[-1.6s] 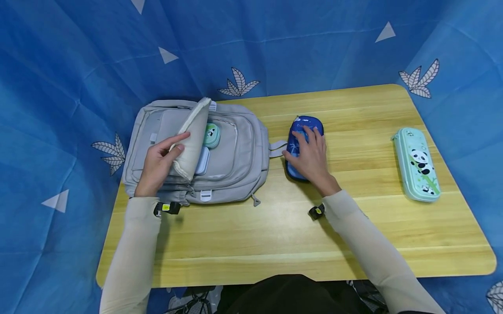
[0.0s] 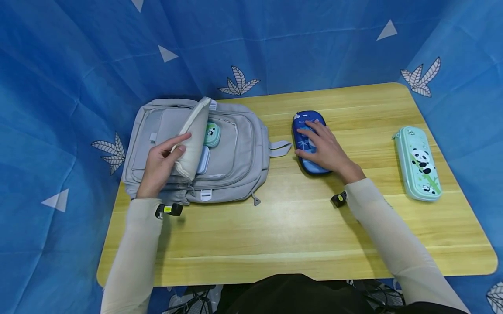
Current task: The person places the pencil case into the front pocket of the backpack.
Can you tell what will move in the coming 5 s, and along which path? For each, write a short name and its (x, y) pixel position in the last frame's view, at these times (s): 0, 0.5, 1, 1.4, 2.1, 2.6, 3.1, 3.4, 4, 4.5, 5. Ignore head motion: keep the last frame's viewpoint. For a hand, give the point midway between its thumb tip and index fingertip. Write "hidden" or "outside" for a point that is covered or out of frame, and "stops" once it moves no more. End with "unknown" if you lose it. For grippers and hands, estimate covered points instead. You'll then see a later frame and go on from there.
dark blue dinosaur pencil case: (311, 143) (313, 142) (314, 143) (314, 142) (313, 142) (314, 142) (315, 141) (315, 142) (318, 137) (316, 130) (306, 128)
right hand: (298, 141) (301, 142) (301, 142) (302, 143) (314, 142) (312, 145) (312, 147) (312, 147) (318, 143) (319, 136) (311, 136)

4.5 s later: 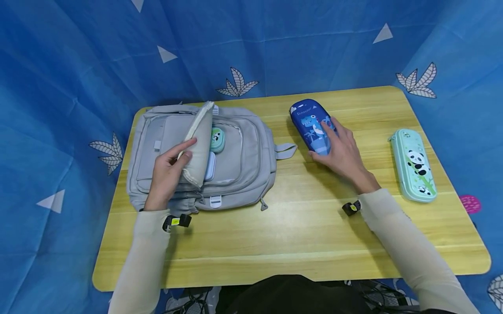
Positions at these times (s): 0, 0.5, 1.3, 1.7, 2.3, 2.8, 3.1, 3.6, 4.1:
dark blue dinosaur pencil case: (314, 132) (304, 129) (287, 134) (280, 139) (266, 148) (255, 154) (251, 155) (245, 160) (240, 161)
right hand: (317, 138) (309, 137) (296, 144) (290, 150) (277, 159) (269, 164) (264, 165) (258, 169) (253, 170)

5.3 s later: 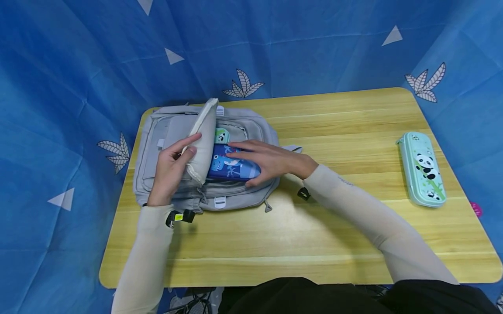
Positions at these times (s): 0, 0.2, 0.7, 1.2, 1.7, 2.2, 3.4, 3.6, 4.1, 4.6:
right hand: (239, 170) (236, 169) (237, 169) (250, 166) (257, 164) (257, 165) (239, 160) (236, 161) (229, 162) (224, 161)

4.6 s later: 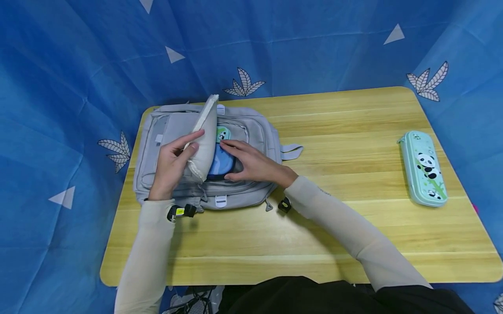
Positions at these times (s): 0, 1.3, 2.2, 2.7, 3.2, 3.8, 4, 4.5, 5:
right hand: (225, 160) (235, 159) (230, 159) (232, 159) (252, 158) (273, 152) (278, 150) (291, 148) (306, 145)

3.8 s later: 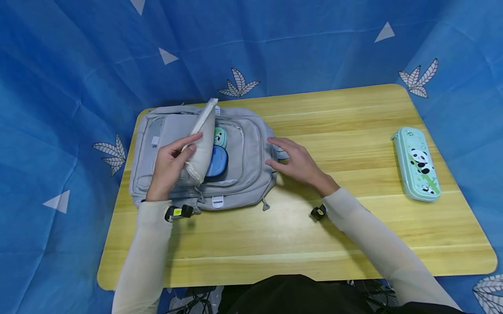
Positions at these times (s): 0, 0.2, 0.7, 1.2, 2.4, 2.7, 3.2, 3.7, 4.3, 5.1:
right hand: (269, 151) (273, 149) (286, 147) (301, 144) (334, 140) (344, 140) (365, 139) (393, 142) (415, 149) (415, 157)

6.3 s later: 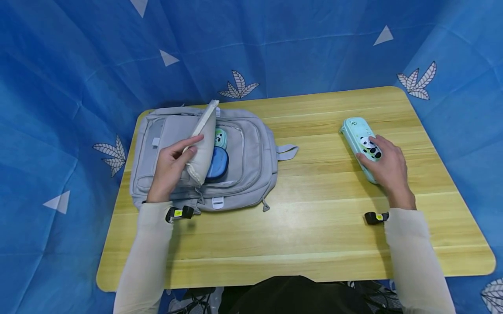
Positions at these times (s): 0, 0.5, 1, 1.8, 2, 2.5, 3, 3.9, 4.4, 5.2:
mint green panda pencil case: (366, 149) (345, 146) (330, 144) (307, 141) (302, 139) (291, 136) (275, 136) (259, 135) (254, 136) (248, 136)
right hand: (364, 146) (345, 145) (331, 143) (308, 141) (304, 140) (293, 138) (279, 140) (266, 140) (260, 140) (255, 140)

